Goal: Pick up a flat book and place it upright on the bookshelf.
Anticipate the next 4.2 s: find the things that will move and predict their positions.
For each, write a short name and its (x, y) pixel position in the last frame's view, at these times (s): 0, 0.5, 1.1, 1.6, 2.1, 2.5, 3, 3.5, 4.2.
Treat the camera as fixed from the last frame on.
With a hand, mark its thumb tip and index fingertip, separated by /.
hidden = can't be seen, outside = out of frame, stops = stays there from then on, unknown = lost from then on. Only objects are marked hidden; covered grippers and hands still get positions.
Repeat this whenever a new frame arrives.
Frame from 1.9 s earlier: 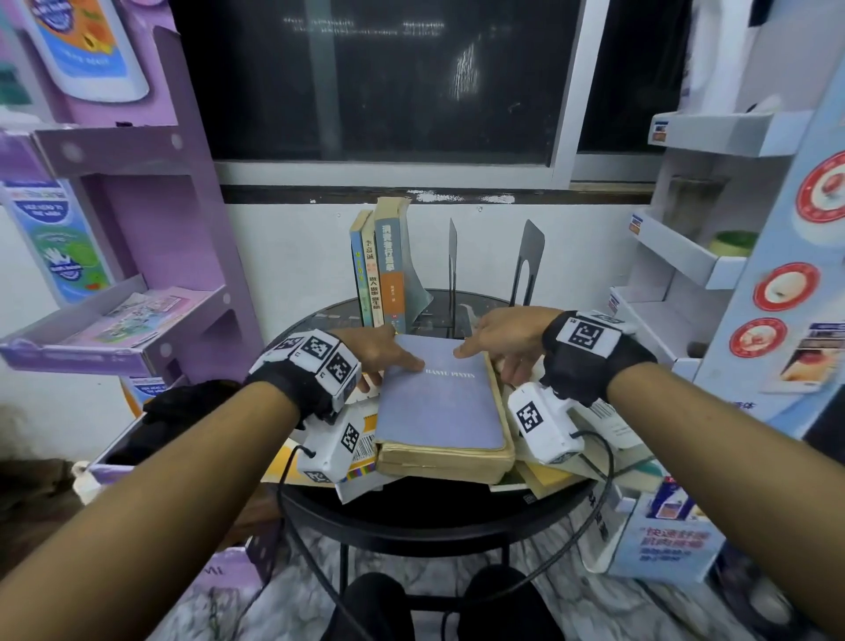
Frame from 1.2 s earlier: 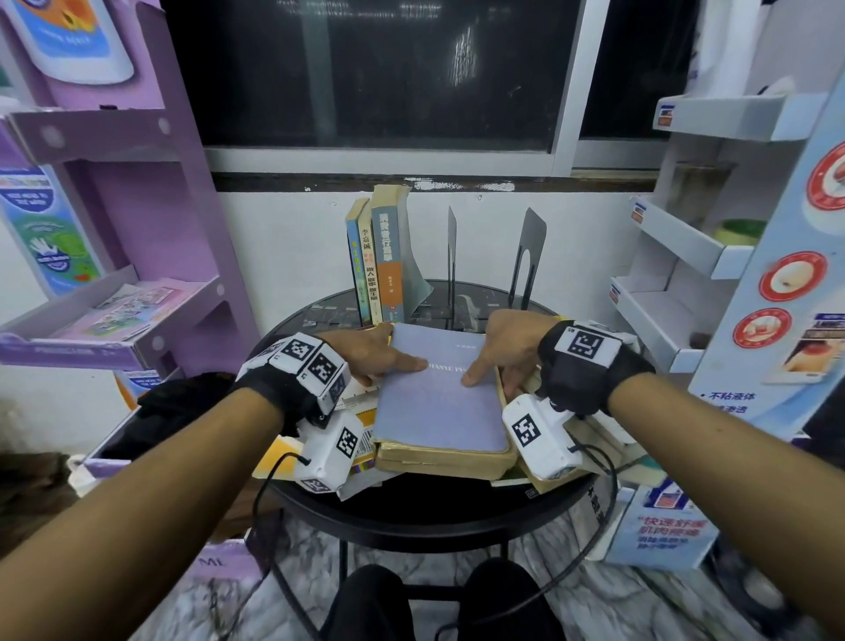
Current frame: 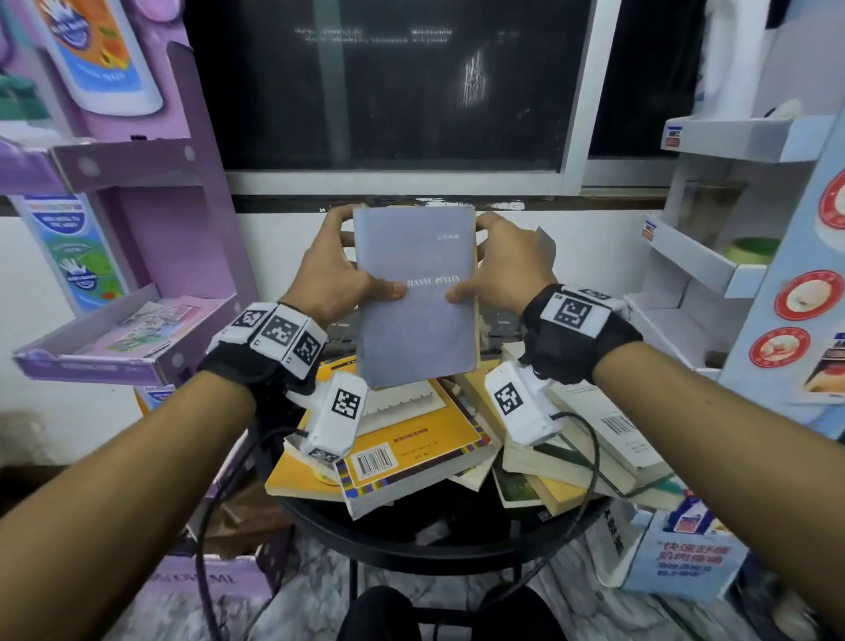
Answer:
thick lavender-blue dictionary: (417, 296) (381, 332) (382, 334) (377, 340) (375, 342) (391, 340) (398, 339) stops
left hand: (406, 291)/(368, 215) (385, 338)/(350, 274) (377, 297)/(343, 283) (338, 253)/(372, 268) (370, 267)/(371, 250) (392, 264)/(395, 255) (401, 260)/(381, 255) (391, 251)/(377, 251) (385, 247)/(372, 255)
right hand: (437, 292)/(465, 237) (406, 319)/(421, 258) (405, 299)/(418, 266) (403, 298)/(426, 250) (350, 311)/(386, 254) (368, 309)/(389, 251) (383, 299)/(378, 262) (374, 287)/(386, 248) (380, 299)/(386, 262)

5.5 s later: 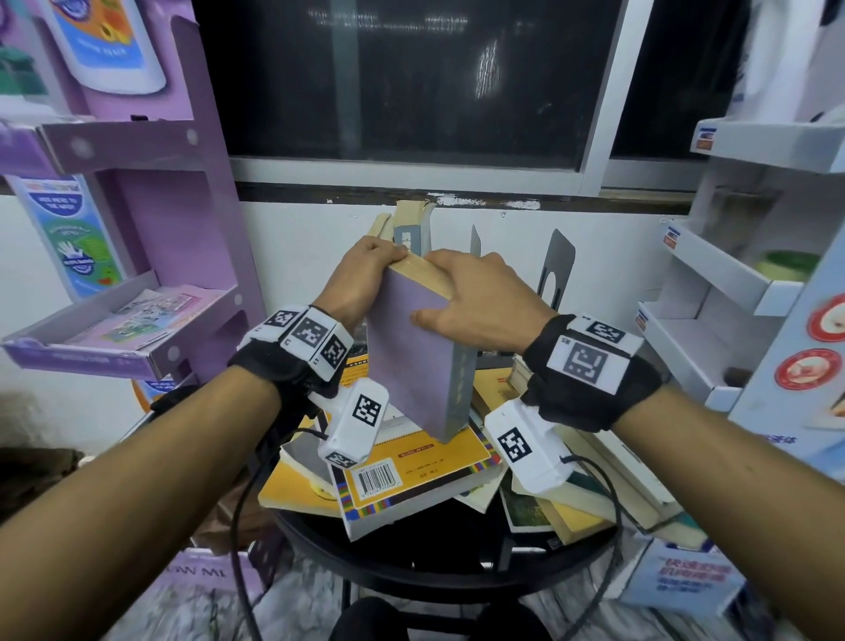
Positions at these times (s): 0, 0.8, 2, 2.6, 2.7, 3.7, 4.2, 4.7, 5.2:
thick lavender-blue dictionary: (422, 346) (460, 312) (447, 276) (439, 289) (439, 290) (433, 294) stops
left hand: (406, 246)/(406, 253) (389, 213)/(390, 231) (417, 214)/(409, 216) (415, 218)/(405, 220) stops
right hand: (411, 310)/(420, 286) (461, 257)/(477, 246) (444, 236)/(460, 234) (433, 250)/(444, 248) (431, 252)/(444, 249) (415, 299)/(433, 248) (415, 291)/(435, 244) (411, 291)/(431, 247) (415, 286)/(439, 244)

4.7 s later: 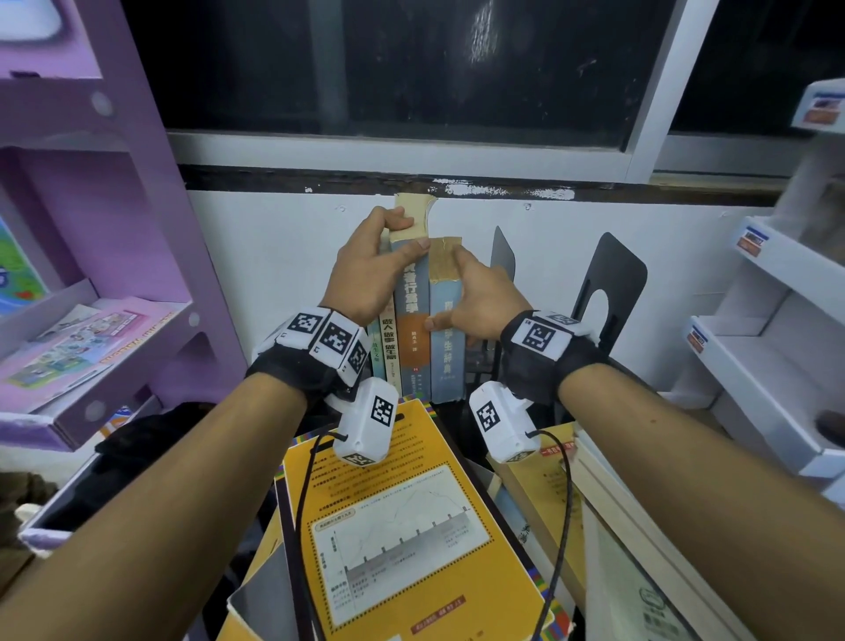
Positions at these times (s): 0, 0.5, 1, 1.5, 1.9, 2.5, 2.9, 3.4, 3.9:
thick lavender-blue dictionary: (446, 321) (449, 324) (458, 341) (538, 398) stops
white paperback with yellow-brown painting: (650, 535) (650, 535) (650, 535) (650, 535) (650, 535) (679, 510) (671, 507) (673, 507) (670, 488)
left hand: (424, 237)/(412, 229) (423, 236)/(414, 223) (416, 260)/(412, 229) (474, 290)/(464, 256) (607, 363)/(568, 318) (674, 458)/(608, 417) (670, 487)/(580, 410) (655, 484)/(612, 457) (657, 452)/(612, 412)
right hand: (419, 325)/(445, 260) (426, 322)/(456, 258) (443, 319)/(464, 271) (549, 391)/(545, 339) (703, 466)/(680, 408) (765, 522)/(742, 451) (752, 533)/(731, 459) (760, 543)/(734, 457) (762, 528)/(741, 438)

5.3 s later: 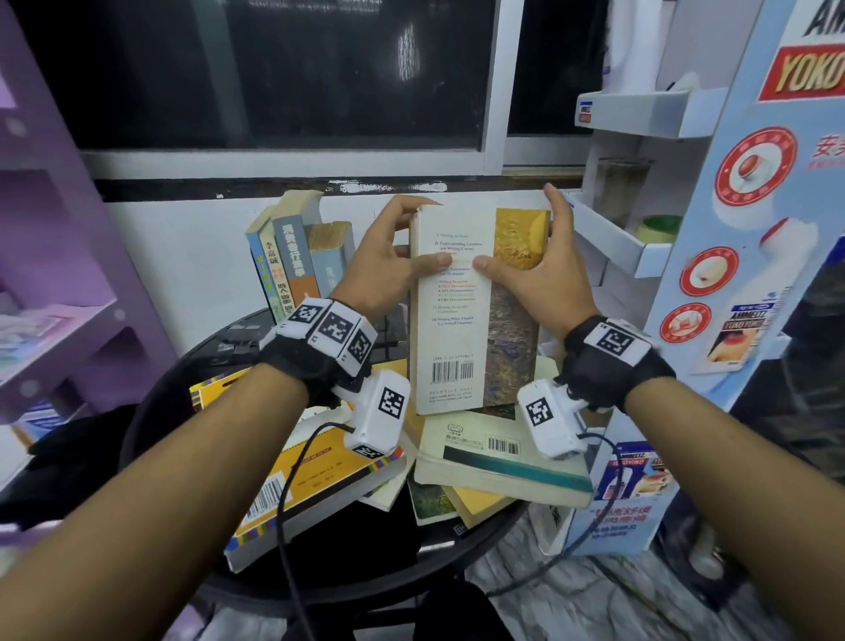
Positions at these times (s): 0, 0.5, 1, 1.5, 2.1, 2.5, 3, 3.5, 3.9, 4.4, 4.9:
white paperback with yellow-brown painting: (477, 311) (477, 311) (465, 321) (437, 328) (410, 317) (380, 279) (371, 260) (364, 261) (356, 258) (347, 264) (343, 271)
left hand: (449, 255)/(434, 214) (435, 248)/(423, 227) (420, 245)/(429, 232) (390, 230)/(412, 226) (343, 220)/(354, 211) (335, 211)/(337, 196) (346, 243)/(343, 243) (340, 246)/(343, 230) (328, 233)/(318, 206) (325, 248)/(306, 199) (327, 248)/(310, 199)
right hand: (474, 257)/(543, 191) (486, 248)/(534, 198) (476, 245)/(493, 216) (410, 263)/(431, 201) (399, 248)/(421, 196) (376, 223)/(398, 181) (365, 213)/(386, 180) (358, 218)/(379, 188) (361, 212)/(376, 198) (339, 214)/(361, 207) (331, 284)/(340, 206)

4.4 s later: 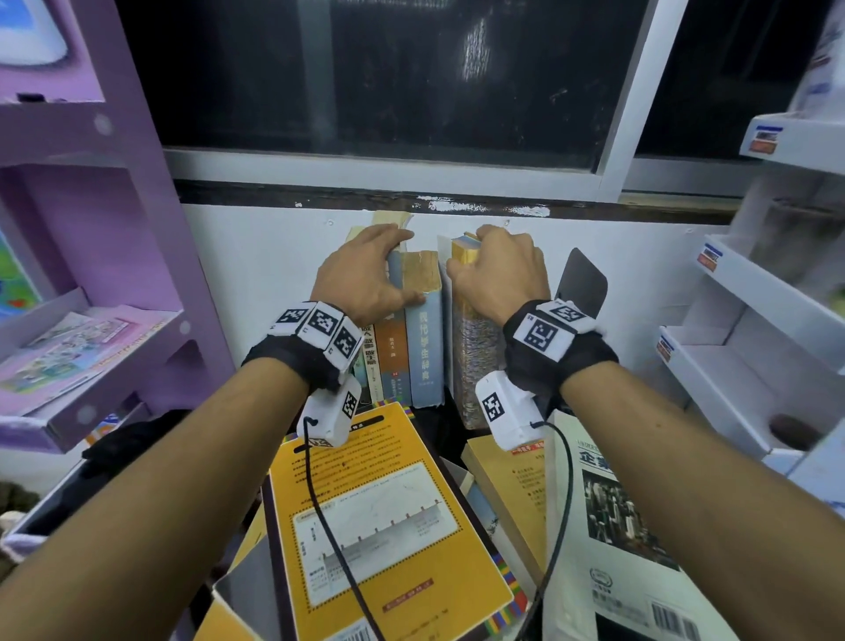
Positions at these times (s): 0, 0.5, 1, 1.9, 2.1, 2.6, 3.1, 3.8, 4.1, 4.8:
white paperback with yellow-brown painting: (471, 333) (474, 351) (475, 351) (466, 340) (464, 331) (463, 326) (469, 326) (466, 325) (470, 326) (492, 429)
left hand: (427, 293)/(408, 230) (430, 293)/(414, 230) (431, 292)/(415, 232) (430, 292)/(414, 234) (431, 293)/(417, 234) (436, 295)/(423, 236) (444, 294)/(432, 235) (441, 293)/(428, 235) (439, 294)/(428, 235) (409, 315)/(404, 248)
right hand: (454, 255)/(475, 245) (438, 346)/(453, 244) (448, 348)/(453, 302) (456, 363)/(444, 296) (459, 350)/(449, 288) (454, 346)/(447, 285) (459, 338)/(454, 277) (444, 335)/(447, 277) (443, 332)/(444, 267) (459, 344)/(449, 280)

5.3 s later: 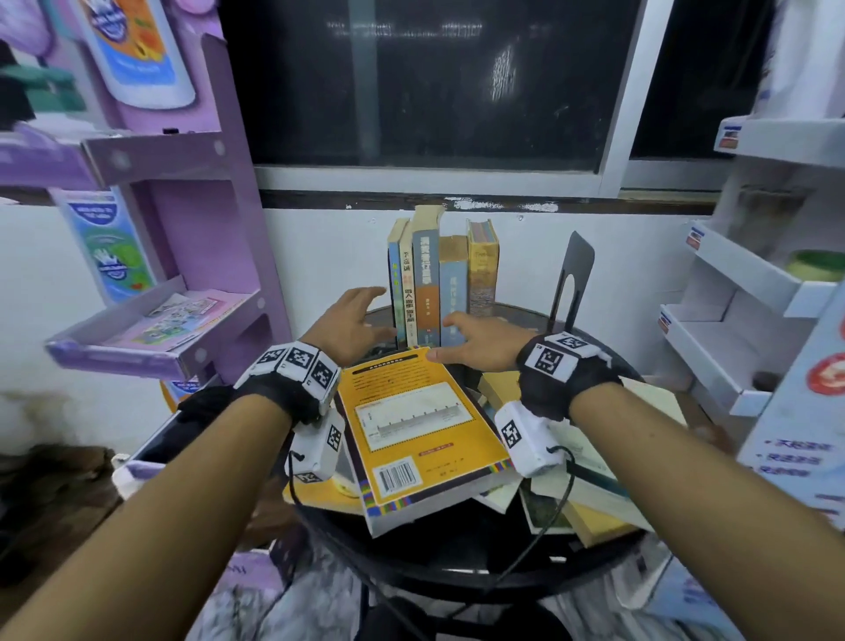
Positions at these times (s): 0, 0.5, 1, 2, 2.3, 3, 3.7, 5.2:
yellow book with chart and multicolored border: (416, 434) (413, 432) (415, 433) (412, 391) (409, 335) (409, 321) (409, 327) (476, 298)
left hand: (395, 327)/(383, 287) (384, 383)/(361, 357) (375, 386)/(341, 370) (379, 342)/(351, 305) (378, 291)/(342, 242) (387, 282)/(357, 226) (376, 253)/(356, 239) (423, 198)/(423, 193)
right hand: (428, 353)/(441, 319) (412, 390)/(438, 353) (416, 408)/(437, 374) (405, 384)/(449, 319) (418, 337)/(468, 256) (428, 306)/(473, 253) (435, 257)/(443, 229) (499, 211)/(495, 162)

